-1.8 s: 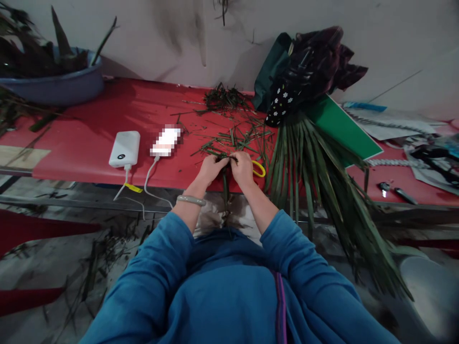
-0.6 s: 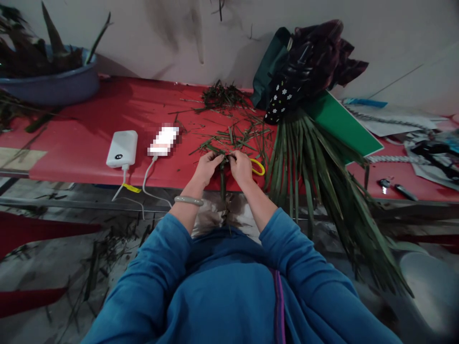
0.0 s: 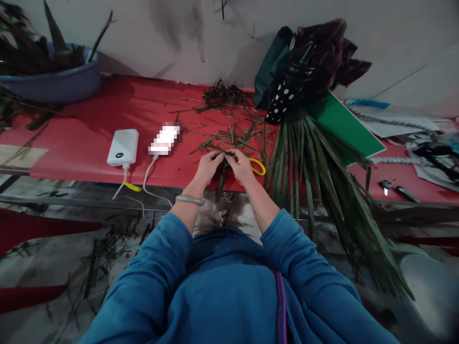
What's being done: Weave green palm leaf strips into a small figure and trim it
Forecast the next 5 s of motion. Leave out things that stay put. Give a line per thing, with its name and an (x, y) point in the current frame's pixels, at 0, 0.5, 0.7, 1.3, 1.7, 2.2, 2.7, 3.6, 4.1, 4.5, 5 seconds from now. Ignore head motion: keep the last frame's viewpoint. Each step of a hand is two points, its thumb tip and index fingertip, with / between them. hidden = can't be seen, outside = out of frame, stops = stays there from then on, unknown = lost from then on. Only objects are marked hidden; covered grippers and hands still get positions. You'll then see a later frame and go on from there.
woven green palm leaf figure: (223, 167) (222, 169) (222, 169) (225, 167) (225, 167) (222, 171) (222, 168) (223, 168) (216, 163) (222, 159) (229, 159)
left hand: (225, 155)/(225, 156) (221, 156)/(220, 159) (220, 157)/(220, 160) (226, 159)/(227, 156) (227, 162)/(229, 159) (227, 163)/(227, 160) (224, 159)/(224, 155) (224, 158)/(223, 153) (211, 149)/(209, 146) (216, 151)/(217, 150) (226, 159)/(227, 162)
right hand: (226, 156)/(224, 153) (225, 161)/(224, 158) (225, 161)/(224, 158) (231, 155)/(228, 153) (231, 154)/(226, 152) (227, 157)/(224, 157) (229, 155)/(226, 152) (231, 153)/(229, 154) (222, 172)/(221, 167) (224, 171)/(226, 171) (228, 168)/(229, 169)

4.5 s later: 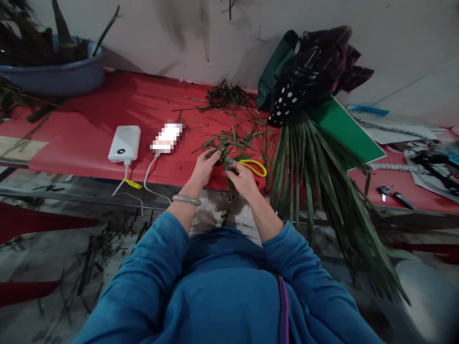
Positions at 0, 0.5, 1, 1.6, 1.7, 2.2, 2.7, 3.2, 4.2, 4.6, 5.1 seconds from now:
woven green palm leaf figure: (224, 159) (231, 159) (223, 162) (217, 162) (217, 162) (221, 162) (219, 165) (217, 166) (213, 172) stops
left hand: (219, 151)/(219, 150) (229, 159)/(229, 162) (223, 156)/(221, 157) (217, 155)/(218, 150) (217, 155)/(219, 151) (200, 135)/(216, 134) (219, 147)/(224, 144) (213, 147)/(217, 148) (212, 154)/(214, 153) stops
right hand: (226, 171)/(227, 171) (230, 168)/(231, 169) (226, 170)/(225, 173) (215, 182)/(216, 182) (216, 182)/(218, 183) (226, 194)/(223, 194) (225, 193)/(223, 193) (226, 190)/(224, 191) (221, 195)/(220, 196) (223, 191)/(220, 184) (224, 189)/(216, 180)

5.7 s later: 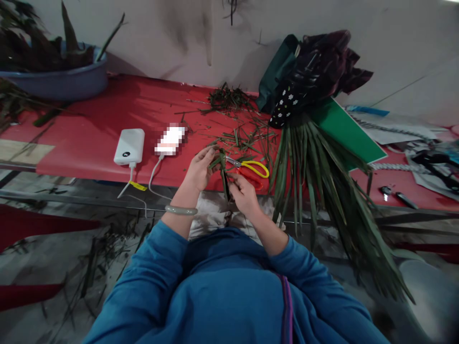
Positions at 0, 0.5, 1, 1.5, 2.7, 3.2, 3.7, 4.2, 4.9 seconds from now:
woven green palm leaf figure: (222, 167) (239, 166) (225, 161) (224, 163) (229, 161) (229, 162) (229, 163) (227, 162) (229, 165)
left hand: (214, 151)/(218, 148) (232, 164)/(236, 167) (225, 155)/(225, 156) (225, 155)/(222, 155) (230, 157)/(229, 154) (229, 157)/(227, 155) (230, 157)/(227, 155) (229, 156)/(226, 154) (231, 156)/(229, 158)
right hand: (230, 183)/(225, 175) (240, 169)/(237, 166) (233, 185)/(233, 175) (239, 178)/(234, 172) (230, 164)/(230, 160) (231, 164)/(233, 163) (234, 159)/(233, 164) (232, 162)/(231, 161) (231, 166)/(229, 169)

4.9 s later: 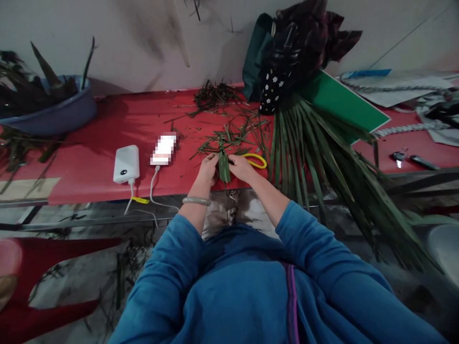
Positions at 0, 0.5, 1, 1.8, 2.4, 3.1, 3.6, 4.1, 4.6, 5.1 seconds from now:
left hand: (223, 154)/(221, 157) (221, 154)/(220, 158) (221, 154)/(220, 157) (221, 154)/(220, 157) (222, 154)/(220, 156) (214, 145)/(219, 148) (215, 148)/(217, 151) (217, 150)/(215, 150) (218, 150)/(217, 150) (221, 151)/(218, 151)

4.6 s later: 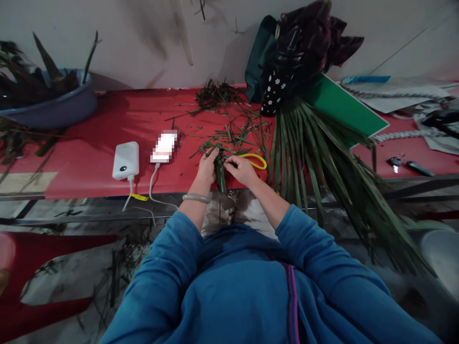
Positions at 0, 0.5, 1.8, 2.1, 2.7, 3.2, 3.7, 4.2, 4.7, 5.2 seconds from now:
woven green palm leaf figure: (219, 167) (221, 168) (226, 170) (227, 171) (227, 170) (224, 170) (225, 170) (227, 171) stops
left hand: (219, 149)/(217, 149) (222, 151)/(219, 150) (233, 158)/(232, 155) (233, 158)/(228, 146) (233, 158)/(228, 153) (227, 154)/(224, 152) (225, 151)/(223, 154) (221, 150)/(218, 157) (220, 149)/(217, 157) (230, 156)/(229, 157)
right hand: (226, 165)/(224, 166) (228, 163)/(226, 163) (236, 152)/(232, 152) (236, 152)/(233, 154) (236, 153)/(234, 155) (232, 156)/(232, 159) stops

